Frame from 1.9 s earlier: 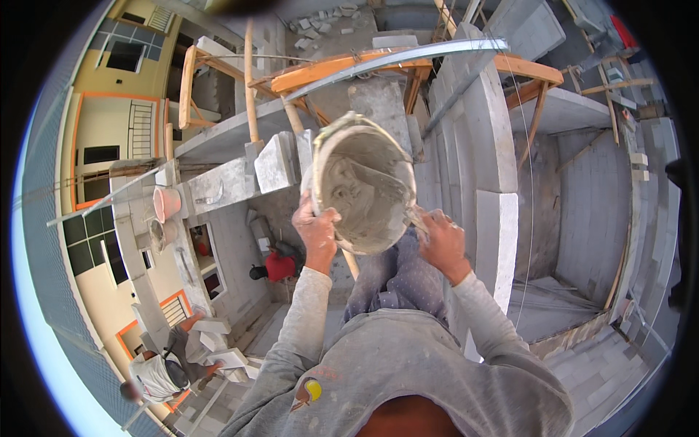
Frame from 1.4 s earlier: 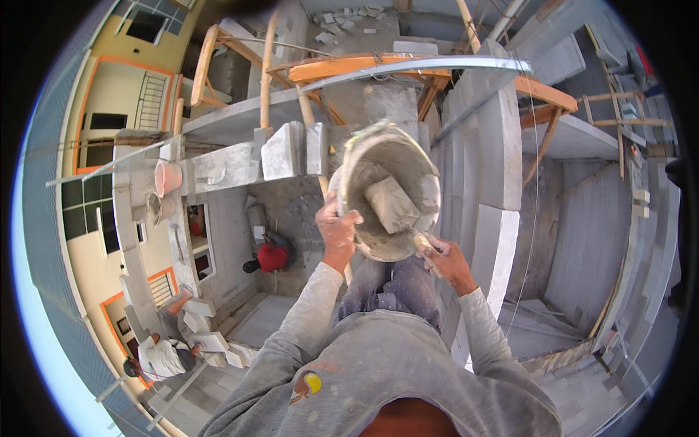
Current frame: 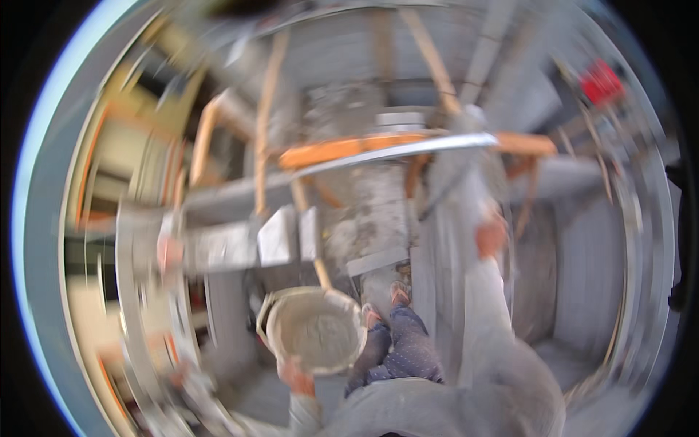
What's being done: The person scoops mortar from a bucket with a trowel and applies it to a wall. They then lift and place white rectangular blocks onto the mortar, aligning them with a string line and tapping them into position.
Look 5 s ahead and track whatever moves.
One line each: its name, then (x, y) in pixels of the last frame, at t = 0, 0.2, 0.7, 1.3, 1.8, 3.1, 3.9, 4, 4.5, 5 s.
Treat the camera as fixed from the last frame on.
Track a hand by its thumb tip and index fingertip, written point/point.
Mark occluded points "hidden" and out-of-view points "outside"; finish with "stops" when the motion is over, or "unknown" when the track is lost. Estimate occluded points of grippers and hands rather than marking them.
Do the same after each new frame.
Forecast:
mortar bucket: (315, 331) (326, 317) (318, 313) (307, 310) (324, 291) (412, 276) (378, 268) (374, 271) (350, 285) (366, 288)
square trowel with wooden handle: (484, 202) (502, 230) (372, 280) (339, 321) (449, 251) (433, 289) (420, 286) (441, 273) (494, 229) (491, 291)
left hand: (296, 359)/(289, 349) (321, 340)/(315, 333) (327, 310)/(318, 301) (304, 335)/(297, 324) (293, 321)/(281, 301) (402, 289)/(402, 274) (350, 286)/(349, 277) (341, 290)/(338, 274) (319, 299)/(312, 278) (332, 300)/(329, 278)
right hand: (486, 224)/(491, 215) (496, 251)/(504, 238) (382, 288)/(374, 271) (365, 325)/(361, 314) (452, 286)/(453, 268) (440, 315)/(437, 296) (443, 315)/(435, 303) (456, 305)/(450, 292) (484, 255)/(495, 245) (474, 321)/(488, 307)

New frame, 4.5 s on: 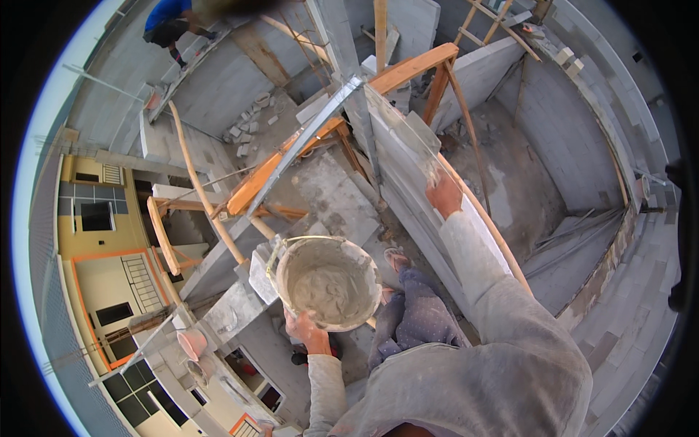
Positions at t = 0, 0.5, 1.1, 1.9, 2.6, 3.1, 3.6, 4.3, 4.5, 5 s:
mortar bucket: (327, 284) (337, 279) (393, 276) (356, 306) (382, 293) (429, 294) (413, 288) (382, 302) (383, 300) (358, 295)
square trowel with wooden handle: (425, 153) (459, 210) (395, 302) (453, 183) (493, 260) (433, 301) (432, 305) (505, 287) (509, 301) (457, 266)
left hand: (307, 311)/(292, 297) (316, 306)/(303, 289) (366, 298)/(363, 291) (332, 332)/(316, 317) (355, 318)/(344, 299) (405, 310)/(404, 303) (382, 309)/(380, 296) (355, 323)/(340, 302) (353, 321)/(340, 299) (328, 317)/(312, 298)
right hand: (431, 182)/(436, 166) (461, 247)/(466, 226) (414, 320)/(408, 303) (455, 217)/(459, 202) (492, 293)/(499, 276) (449, 318)/(445, 303) (456, 324)/(446, 314) (502, 315)/(508, 300) (502, 329)/(510, 315) (444, 279)/(445, 279)

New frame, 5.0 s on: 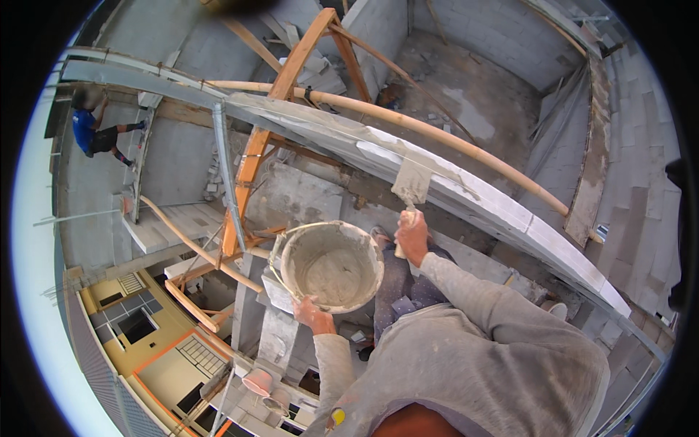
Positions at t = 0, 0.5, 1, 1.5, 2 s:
mortar bucket: (331, 267) (301, 288) (299, 284) (305, 260) (314, 257)
square trowel with wooden handle: (410, 194) (306, 148) (330, 146) (457, 199) (414, 213)
left hand: (311, 298)/(294, 287) (287, 318)/(275, 311) (284, 311)/(278, 305) (285, 288)/(275, 279) (295, 290)/(282, 284)
right hand: (402, 213)/(407, 212) (297, 162)/(311, 159) (331, 168)/(342, 161) (455, 230)/(463, 221) (458, 254)/(451, 233)

